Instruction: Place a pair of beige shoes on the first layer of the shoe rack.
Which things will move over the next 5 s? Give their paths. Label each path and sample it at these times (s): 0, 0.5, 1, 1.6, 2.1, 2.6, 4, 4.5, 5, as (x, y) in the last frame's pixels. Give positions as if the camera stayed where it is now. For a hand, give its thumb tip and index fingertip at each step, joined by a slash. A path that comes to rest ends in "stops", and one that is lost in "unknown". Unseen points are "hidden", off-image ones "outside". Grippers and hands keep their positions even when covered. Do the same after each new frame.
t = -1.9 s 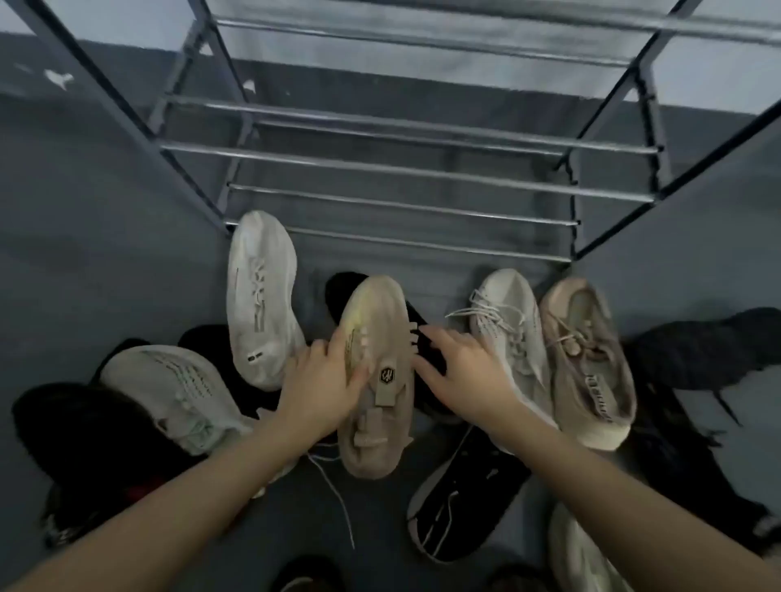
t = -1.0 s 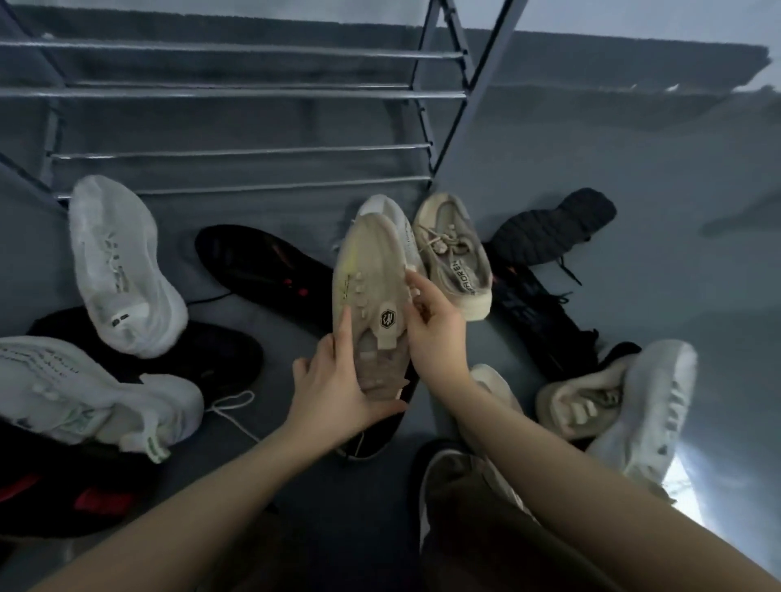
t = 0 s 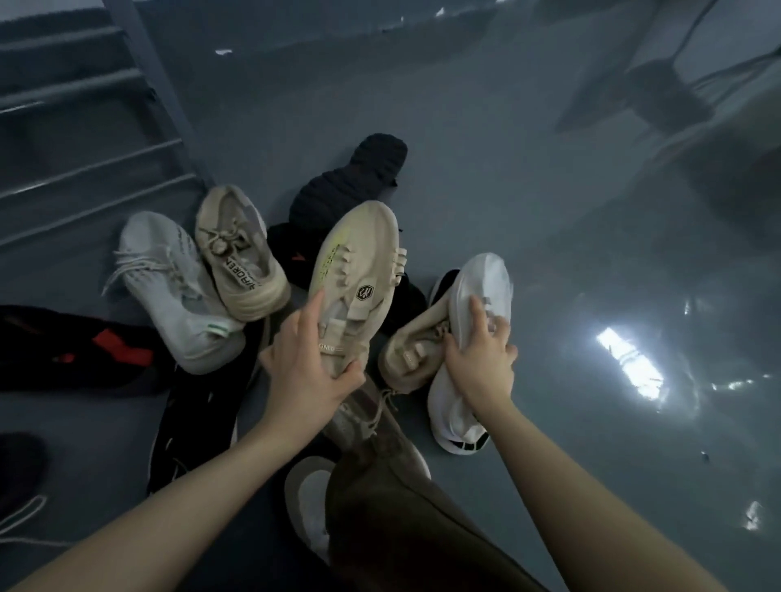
beige shoe with round black logo: (353, 287) (288, 264) (301, 286) (372, 281) (309, 237) outside outside outside outside
beige shoe with yellow-green marking: (417, 348) (417, 348) (417, 348) (455, 317) (415, 248) (109, 298) outside outside outside
white shoe with black label: (472, 348) (388, 303) (355, 290) stops
left hand: (361, 361)/(322, 287) (309, 346)/(257, 277) (311, 355)/(260, 287) (392, 350)/(349, 266) (336, 318)/(286, 241) outside outside outside outside
right hand: (447, 331)/(472, 295) (391, 260)/(406, 238) (384, 336)/(383, 303) (440, 335)/(473, 311) (446, 259)/(453, 229) (114, 273)/(101, 255) outside outside outside

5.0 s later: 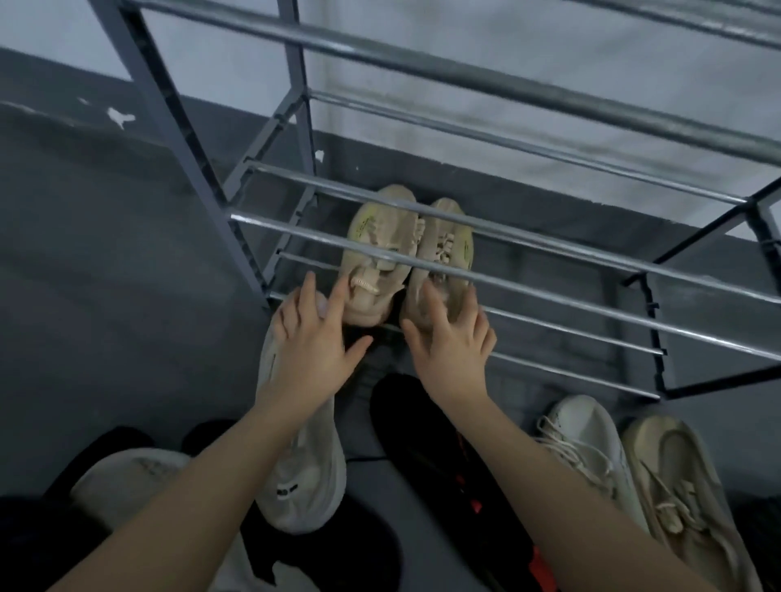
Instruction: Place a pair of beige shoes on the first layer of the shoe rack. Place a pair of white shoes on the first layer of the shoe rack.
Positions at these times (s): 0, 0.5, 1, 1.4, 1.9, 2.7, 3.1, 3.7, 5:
white shoe with black label: (300, 433) (293, 404) (293, 418) (408, 529) (520, 589) outside outside outside outside
white knit sneaker with green stripe and long lace: (153, 500) (153, 500) (153, 500) (153, 500) (153, 500) (153, 500) outside outside (523, 538)
left hand: (370, 335)/(343, 274) (318, 454)/(275, 388) (350, 514)/(264, 404) outside/(386, 520) outside/(478, 556) outside outside outside outside
right hand: (403, 321)/(424, 280) (327, 440)/(332, 399) (346, 431)/(337, 397) (460, 555)/(448, 505) outside/(665, 561) outside/(296, 572) (280, 584)/(290, 576) outside outside

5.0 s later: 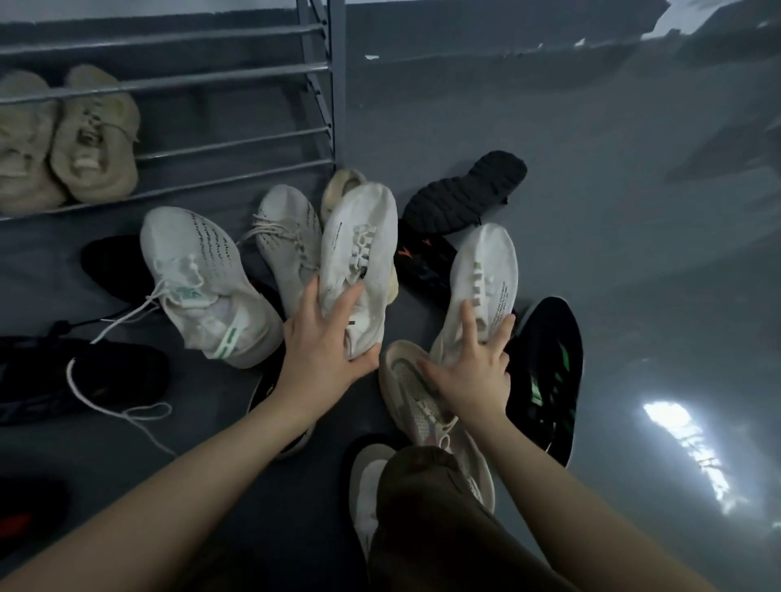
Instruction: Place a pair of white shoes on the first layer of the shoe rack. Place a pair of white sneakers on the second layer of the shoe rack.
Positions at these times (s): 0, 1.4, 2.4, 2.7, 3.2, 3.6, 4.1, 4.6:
white shoe with black label: (359, 269) (134, 115) (158, 101) (152, 100) (168, 113) stops
white shoe with black label: (478, 299) (232, 114) (242, 106) (238, 104) (244, 108) stops
white knit sneaker with green stripe and long lace: (207, 287) (207, 287) (207, 287) (207, 287) (207, 287) (197, 286) (314, 225) (319, 230)
left hand: (381, 348)/(360, 281) (195, 169)/(156, 128) (212, 174)/(177, 127) (204, 179)/(168, 124) (179, 283)/(145, 248) (186, 292)/(141, 253) (248, 258)/(246, 239) (315, 238)/(322, 228)
right hand: (410, 349)/(469, 297) (213, 153)/(226, 126) (243, 170)/(243, 146) (237, 167)/(233, 132) (221, 269)/(222, 236) (226, 273)/(223, 254) (357, 214)/(353, 198) (341, 257)/(346, 220)

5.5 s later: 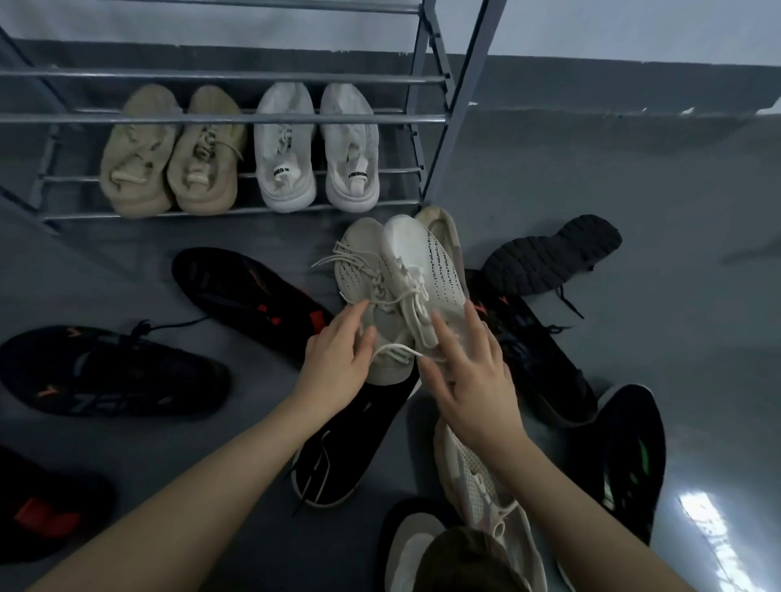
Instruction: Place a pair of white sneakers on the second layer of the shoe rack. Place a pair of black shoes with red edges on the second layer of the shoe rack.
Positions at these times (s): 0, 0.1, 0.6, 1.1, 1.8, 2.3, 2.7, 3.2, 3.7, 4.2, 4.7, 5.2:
white knit sneaker with green stripe and long lace: (426, 293) (430, 295) (480, 302) (484, 302) (383, 238) (140, 73) outside (100, 6) (124, 15) (115, 15) (129, 39) (129, 39)
white knit sneaker with green stripe: (372, 295) (372, 295) (376, 296) (376, 292) (213, 248) outside outside (1, 15) outside (6, 6) (20, 42) (20, 42)
left hand: (373, 325)/(367, 293) (380, 333)/(371, 296) (403, 333)/(373, 297) (417, 348)/(378, 288) (277, 362)/(209, 272) (24, 187)/outside (33, 77)/outside (63, 92)/outside (22, 39)/outside (55, 82)/outside (45, 159)/outside (222, 329)/(212, 286)
right hand: (420, 360)/(430, 311) (414, 372)/(440, 314) (494, 357)/(509, 320) (464, 341)/(496, 311) (384, 328)/(415, 268) (134, 135)/(169, 70) (87, 23)/outside (87, 91)/outside (87, 72)/(100, 21) (81, 82)/(88, 31) (117, 153)/(106, 87) (280, 326)/(287, 281)

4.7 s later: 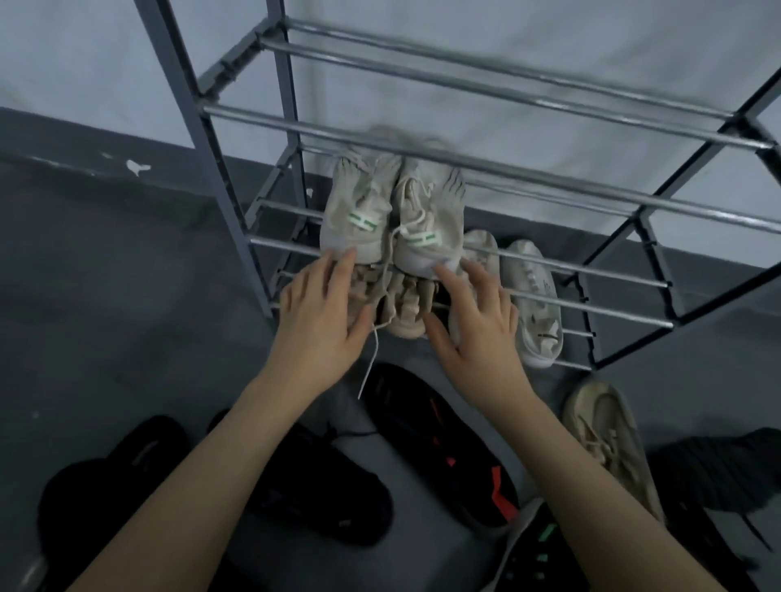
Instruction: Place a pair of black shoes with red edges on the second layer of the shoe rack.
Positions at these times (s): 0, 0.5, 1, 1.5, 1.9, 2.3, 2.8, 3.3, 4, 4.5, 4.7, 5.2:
black shoe with red accents: (442, 446) (442, 446) (431, 433) (372, 432) (281, 461) (264, 478) (289, 471) (331, 470) (390, 464) (428, 475) (431, 482) (492, 505)
black shoe with red accents: (92, 519) (92, 519) (92, 519) (92, 519) (92, 519) (92, 519) (176, 516) (205, 501) (307, 470) (331, 471) (332, 466) (363, 475)
left hand: (368, 305)/(349, 248) (442, 480)/(433, 427) (441, 486)/(421, 432) (393, 478)/(318, 421) (245, 529)/(218, 477) (268, 580)/(141, 548) outside/(178, 526) (260, 552)/(151, 527) (258, 504)/(248, 455) (395, 568)/(328, 476) (394, 551)/(337, 465) outside/(375, 494)
right hand: (425, 314)/(436, 265) (481, 484)/(488, 434) (457, 513)/(467, 445) (399, 566)/(441, 443) outside/(330, 463) (269, 586)/(297, 471) (302, 583)/(324, 481) (329, 574)/(363, 474) (378, 568)/(429, 475) (414, 566)/(474, 488) (410, 584)/(450, 488) outside/(501, 530)

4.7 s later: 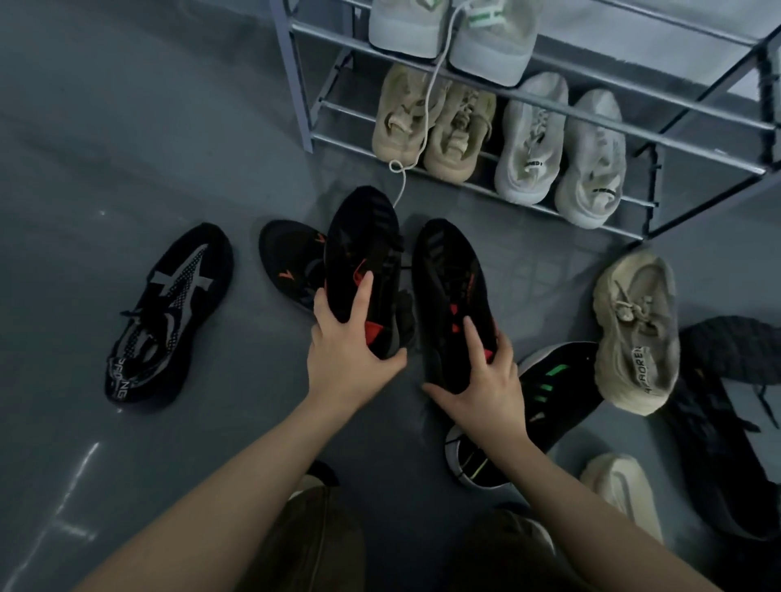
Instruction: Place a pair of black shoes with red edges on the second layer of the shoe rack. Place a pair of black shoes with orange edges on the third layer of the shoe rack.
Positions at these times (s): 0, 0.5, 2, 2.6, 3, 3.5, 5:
black shoe with red accents: (454, 308) (506, 287) (676, 70) (673, 60) stops
black shoe with red accents: (364, 271) (392, 235) (594, 37) (590, 31) (593, 28) (587, 38) (587, 38)
black shoe with orange accents: (303, 266) (303, 266) (303, 266) (303, 266) (303, 266) (303, 266) (598, 313)
left hand: (412, 349)/(368, 267) (443, 351)/(405, 254) (627, 110)/(635, 8) (618, 102)/(631, 8) (615, 101)/(621, 9) (416, 219)/(407, 182) (619, 332)/(607, 257)
right hand: (423, 383)/(471, 314) (474, 385)/(519, 321) (647, 99)/(717, 45) (644, 88)/(686, 53) (648, 94)/(699, 45) (484, 238)/(487, 205) (570, 418)/(668, 351)

